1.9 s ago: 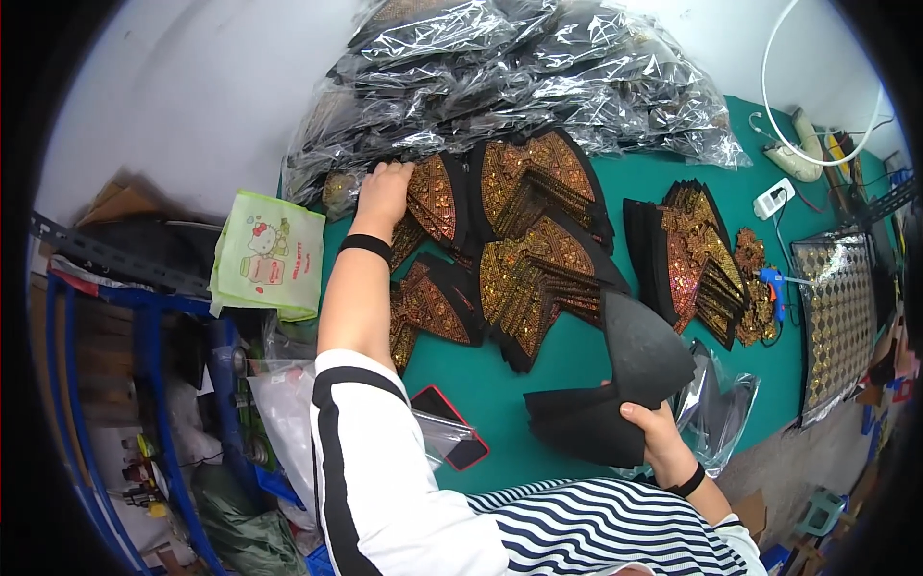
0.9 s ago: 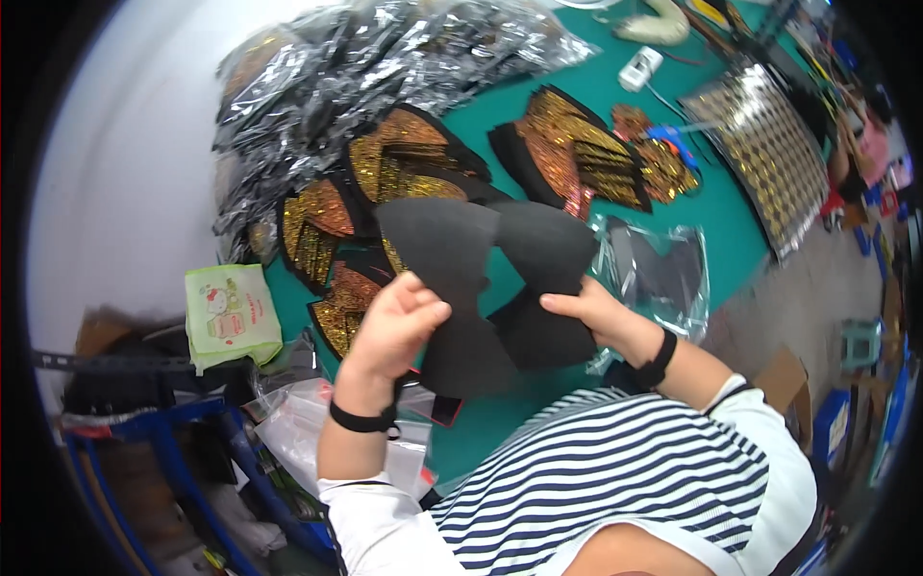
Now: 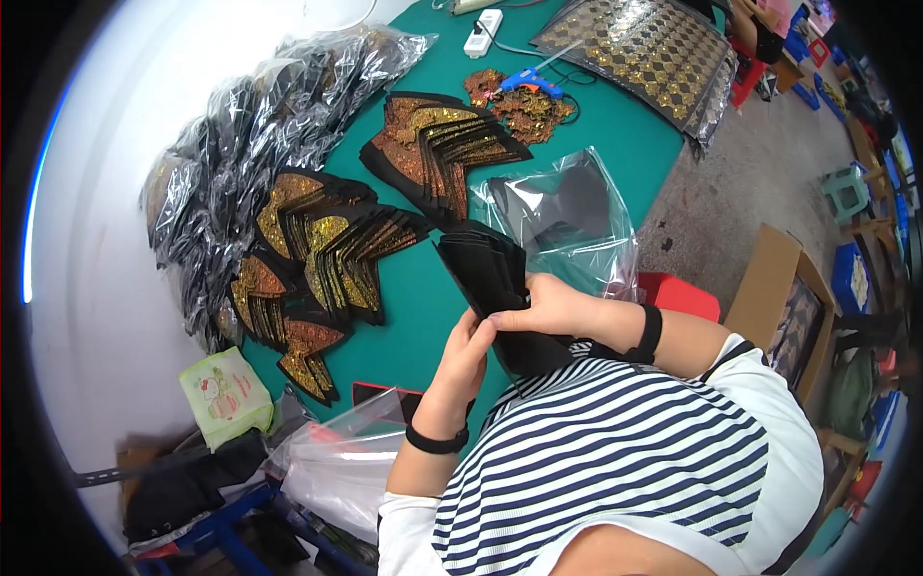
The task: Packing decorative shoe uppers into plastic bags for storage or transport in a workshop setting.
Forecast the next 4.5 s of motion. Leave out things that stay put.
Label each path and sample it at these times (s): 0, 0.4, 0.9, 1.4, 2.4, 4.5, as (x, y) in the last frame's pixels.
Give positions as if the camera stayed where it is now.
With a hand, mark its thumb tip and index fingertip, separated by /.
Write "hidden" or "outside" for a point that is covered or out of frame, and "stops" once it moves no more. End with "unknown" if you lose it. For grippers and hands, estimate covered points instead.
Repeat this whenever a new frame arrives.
stack of black rhinestone shoe uppers: (502, 292) (479, 326) (467, 333) (462, 332) (432, 331) (430, 321)
left hand: (489, 320)/(502, 296) (477, 333)/(491, 309) (461, 337)/(483, 316) (460, 322)/(474, 313) (425, 321)/(459, 291) (435, 308)/(450, 287)
right hand: (492, 325)/(495, 295) (498, 341)/(489, 299) (484, 338)/(490, 310) (470, 356)/(469, 320) (517, 384)/(462, 310) (494, 372)/(479, 333)

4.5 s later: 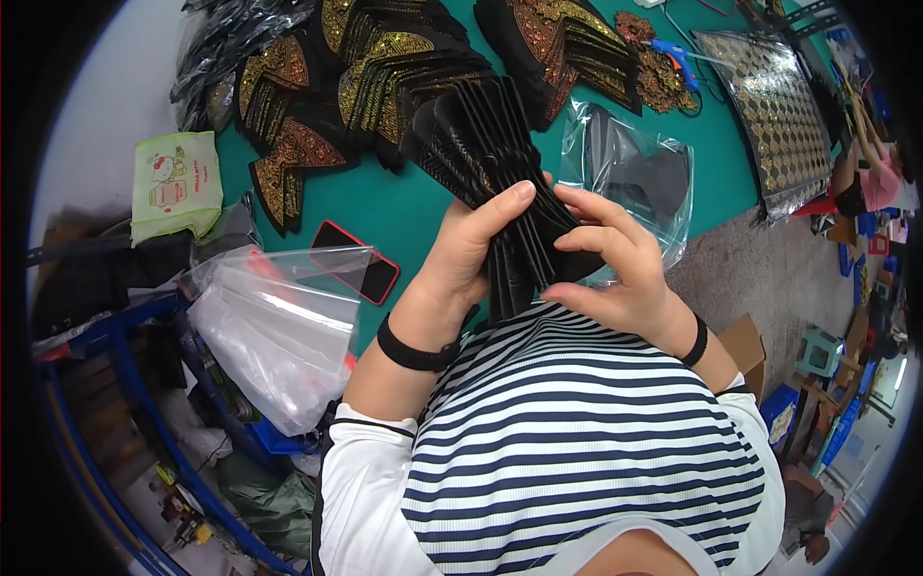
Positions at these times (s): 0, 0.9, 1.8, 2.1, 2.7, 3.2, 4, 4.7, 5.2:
stack of black rhinestone shoe uppers: (505, 194) (503, 177) (554, 172) (564, 165) (592, 191) (572, 198) (659, 230) (703, 334) (687, 350)
clear plastic bag with shoe uppers: (630, 176) (630, 176) (630, 176) (630, 176) (630, 176) (630, 176) (630, 176) (594, 192) (579, 195)
left hand: (521, 183)/(539, 173) (517, 165)/(531, 163) (580, 183)/(557, 154) (590, 205)/(565, 156) (583, 285)/(587, 189) (572, 262)/(567, 192) (651, 237)/(665, 263) (597, 290)/(619, 272) (645, 227)/(676, 217)
right hand: (547, 294)/(564, 242) (536, 298)/(552, 213) (557, 279)/(611, 175) (600, 263)/(617, 177) (587, 257)/(583, 212) (594, 260)/(585, 184) (700, 232)/(651, 200) (715, 345)/(705, 320) (694, 366)/(689, 342)

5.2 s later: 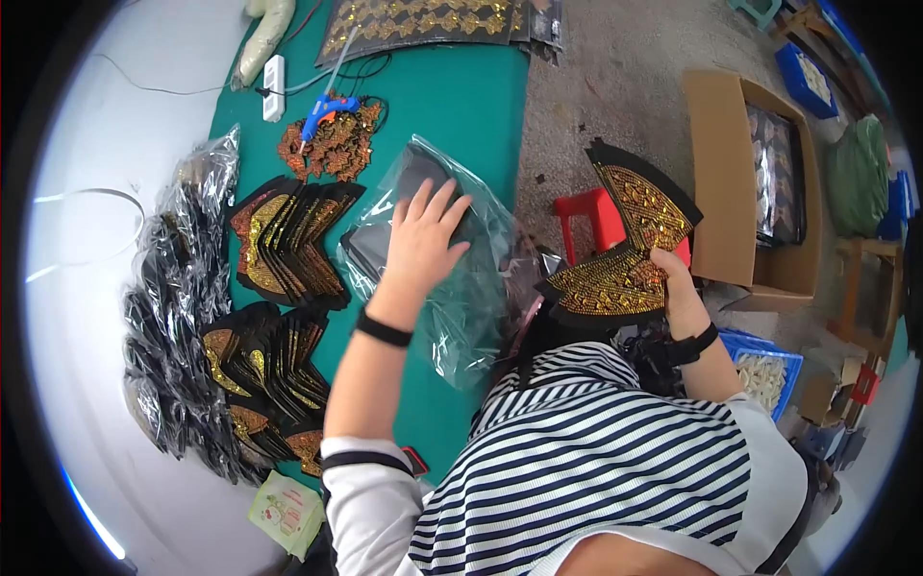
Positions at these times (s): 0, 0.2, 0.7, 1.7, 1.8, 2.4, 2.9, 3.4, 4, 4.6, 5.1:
stack of black rhinestone shoe uppers: (635, 248) (637, 250) (633, 242) (627, 273) (612, 271) (556, 281) (569, 257) (578, 241) (582, 230) (513, 236) (476, 252)
clear plastic bag with shoe uppers: (440, 259) (441, 256) (467, 224) (467, 221) (454, 207) (475, 190) (443, 234) (451, 229) (460, 215) (438, 196) (387, 213)
left hand: (466, 246)/(466, 206) (450, 235)/(466, 190) (530, 257)/(527, 232) (544, 248)/(543, 246) (538, 252)/(541, 252) (502, 247)/(505, 238) (512, 292)/(494, 282) (555, 314)/(570, 287) (511, 301)/(507, 304) (448, 306)/(442, 303) (396, 298)/(389, 301)
right hand: (655, 254)/(632, 234) (658, 259)/(634, 238) (659, 244)/(630, 226) (646, 275)/(612, 253) (619, 269)/(589, 255) (560, 270)/(539, 251) (583, 242)/(553, 230) (606, 224)/(555, 218) (591, 220)/(566, 216) (513, 208)/(496, 217) (475, 226)/(459, 235)

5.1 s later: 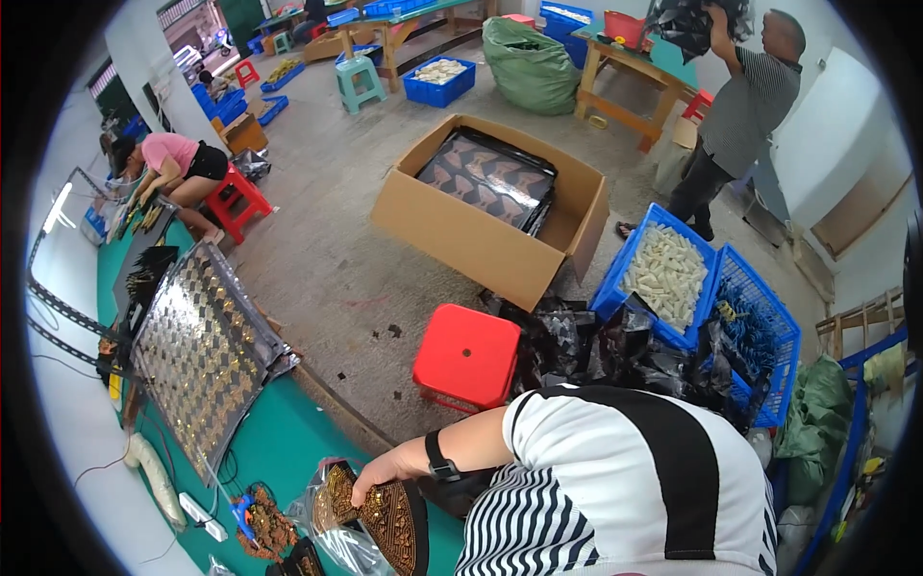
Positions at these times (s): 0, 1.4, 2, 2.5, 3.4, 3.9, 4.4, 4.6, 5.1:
stack of black rhinestone shoe uppers: (375, 511) (371, 482) (380, 495) (394, 508) (346, 505) (345, 506) (341, 504) (346, 486) (334, 512)
left hand: (385, 565)/(386, 569) (416, 544)/(411, 551) (437, 510)/(429, 519) (347, 438)/(345, 441) (420, 532)/(414, 538) (418, 532)/(414, 539) (380, 542)/(393, 534) (383, 538)/(402, 536) (385, 520)/(407, 524)
right hand: (356, 503)/(360, 512) (363, 474)/(363, 477) (373, 481)/(378, 490) (385, 502)/(368, 497) (338, 496)/(342, 501) (337, 502)/(341, 502) (328, 493)/(331, 496) (338, 478)/(339, 475) (322, 502)/(330, 507)

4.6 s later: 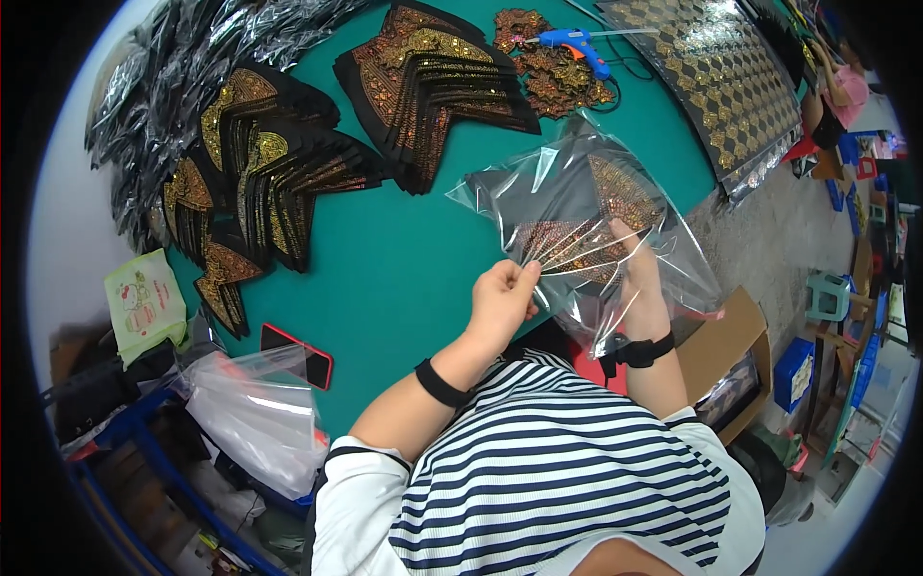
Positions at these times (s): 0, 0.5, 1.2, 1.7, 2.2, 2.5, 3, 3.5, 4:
stack of black rhinestone shoe uppers: (594, 223) (581, 206) (563, 197) (567, 218) (565, 223) (565, 216) (528, 212) (532, 181) (526, 170)
clear plastic bag with shoe uppers: (584, 230) (599, 226) (583, 222) (580, 238) (586, 246) (592, 240) (585, 242) (596, 215) (584, 209)
left hand: (534, 264)/(527, 285) (574, 293)/(558, 315) (551, 303)/(546, 315) (565, 314)/(558, 324) (540, 285)/(549, 284) (546, 284)/(551, 289) (515, 298)/(517, 302) (472, 259)/(453, 236) (562, 230)/(517, 184)
right hand: (614, 225)/(607, 219) (605, 201)/(590, 202) (592, 199)/(582, 201) (604, 208)/(593, 203) (600, 207)/(587, 210) (599, 201)/(584, 202) (550, 235)/(549, 232) (556, 206)/(581, 183) (555, 200)/(576, 166)

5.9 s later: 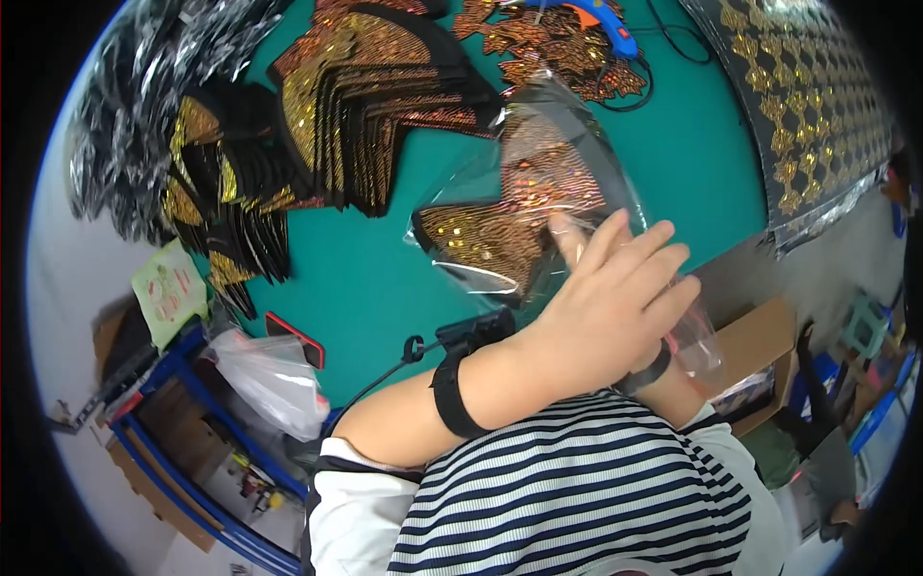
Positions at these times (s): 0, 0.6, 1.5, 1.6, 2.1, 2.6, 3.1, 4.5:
stack of black rhinestone shoe uppers: (526, 202) (536, 204) (527, 249) (498, 236) (475, 152) (503, 117) (467, 149) (530, 263)
clear plastic bag with shoe uppers: (548, 216) (563, 239) (545, 329) (529, 278) (459, 135) (487, 93) (435, 83) (512, 333)
left hand: (653, 321)/(675, 290) (519, 289)/(508, 273) (357, 339)/(382, 273) (342, 344)/(348, 239) (276, 116)/(299, 129) (292, 53)/(315, 38) (274, 63)/(276, 67) (400, 358)/(403, 365)
right hand: (566, 235)/(579, 210) (653, 418)/(643, 371) (786, 218)/(719, 136) (823, 205)/(721, 95) outside outside outside (638, 400)/(647, 405)

